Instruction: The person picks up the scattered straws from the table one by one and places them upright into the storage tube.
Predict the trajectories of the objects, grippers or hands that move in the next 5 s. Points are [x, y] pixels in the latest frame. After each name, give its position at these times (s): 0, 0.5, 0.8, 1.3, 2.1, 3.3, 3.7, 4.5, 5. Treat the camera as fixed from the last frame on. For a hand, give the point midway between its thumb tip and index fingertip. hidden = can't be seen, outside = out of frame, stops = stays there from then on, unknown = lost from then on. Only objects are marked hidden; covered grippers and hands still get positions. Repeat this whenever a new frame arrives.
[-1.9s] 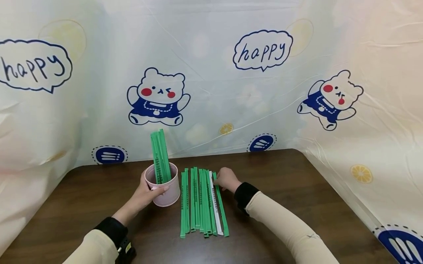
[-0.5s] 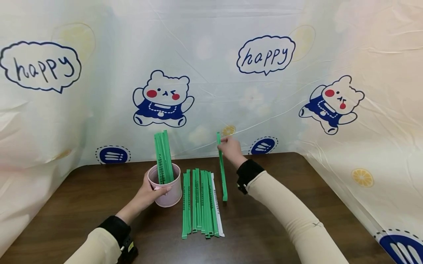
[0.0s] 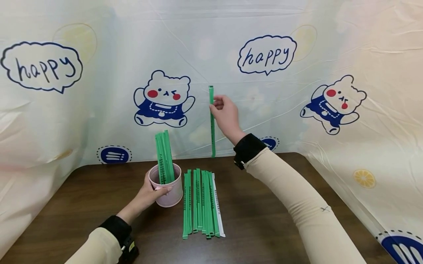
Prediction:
green wrapped straw: [213, 122] [185, 117] [174, 139] [167, 156] [165, 161] stops
white wrapped straw: [218, 205] [218, 205] [218, 205] [218, 205] [218, 205] [218, 205] [218, 205] [222, 202] [221, 184]
right hand: [205, 102] [179, 96] [167, 116] [160, 139] [159, 153] [207, 169] [209, 183] [213, 182] [212, 161]

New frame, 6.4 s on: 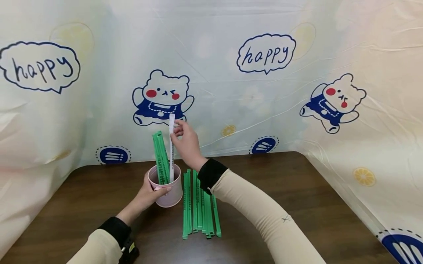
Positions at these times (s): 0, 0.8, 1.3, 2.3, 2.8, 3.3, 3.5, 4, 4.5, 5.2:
white wrapped straw: [172, 148] [169, 159] stops
green wrapped straw: [216, 206] [216, 206] [216, 206] [216, 204] [219, 203] [221, 188] [218, 168] [185, 128] [170, 151] [171, 158]
right hand: [167, 127] [165, 148] [187, 147] [208, 181] [205, 180] [207, 164] [204, 145] [177, 108] [161, 132] [165, 150]

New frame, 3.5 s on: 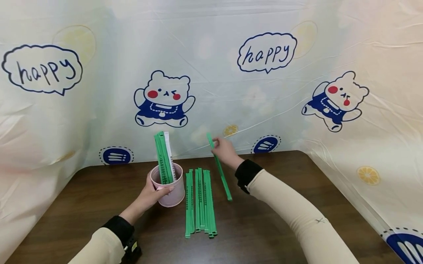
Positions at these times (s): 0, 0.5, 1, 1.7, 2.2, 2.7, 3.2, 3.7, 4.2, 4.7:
green wrapped straw: [219, 167] [186, 128] [172, 151] [173, 158] stops
green wrapped straw: hidden hidden hidden hidden [211, 206] [211, 206] [213, 205] [216, 204] [220, 191] [193, 133]
right hand: [205, 145] [179, 108] [163, 133] [166, 150] [176, 148] [198, 168] [206, 181] [206, 182] [208, 166] [189, 111]

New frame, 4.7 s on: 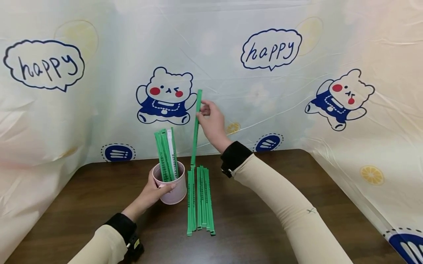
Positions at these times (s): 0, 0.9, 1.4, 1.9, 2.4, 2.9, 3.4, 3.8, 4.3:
green wrapped straw: [196, 130] [174, 153] stops
green wrapped straw: hidden hidden hidden [211, 203] [211, 203] [211, 202] [213, 201] [215, 192] [187, 126]
right hand: [192, 108] [165, 141] [168, 148] [192, 151] [203, 178] [205, 180] [204, 180] [203, 165] [184, 107]

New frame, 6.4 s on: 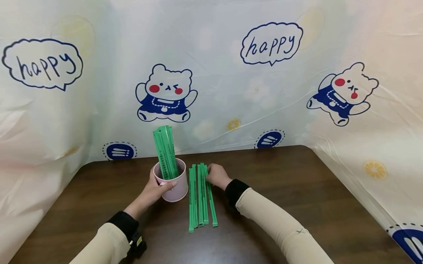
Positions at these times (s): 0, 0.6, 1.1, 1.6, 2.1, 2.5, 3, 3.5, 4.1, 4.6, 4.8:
green wrapped straw: [211, 197] [213, 196] [217, 190] [204, 143] [182, 131] [179, 124] [178, 147] [172, 152] [172, 152] hidden hidden
right hand: [200, 174] [200, 178] [203, 172] [192, 123] [174, 115] [171, 111] [170, 138] [171, 146] [192, 160] [198, 175] [199, 175]

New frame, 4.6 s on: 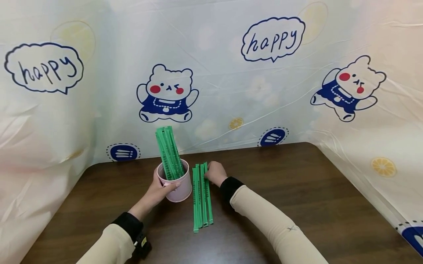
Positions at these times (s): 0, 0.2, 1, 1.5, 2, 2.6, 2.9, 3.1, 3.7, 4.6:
green wrapped straw: [209, 194] [210, 193] [215, 190] [203, 127] [185, 135] [178, 152] stops
right hand: [202, 175] [202, 175] [203, 172] [195, 112] [179, 114] [170, 143] [167, 148] [168, 147] [197, 173] [200, 175]

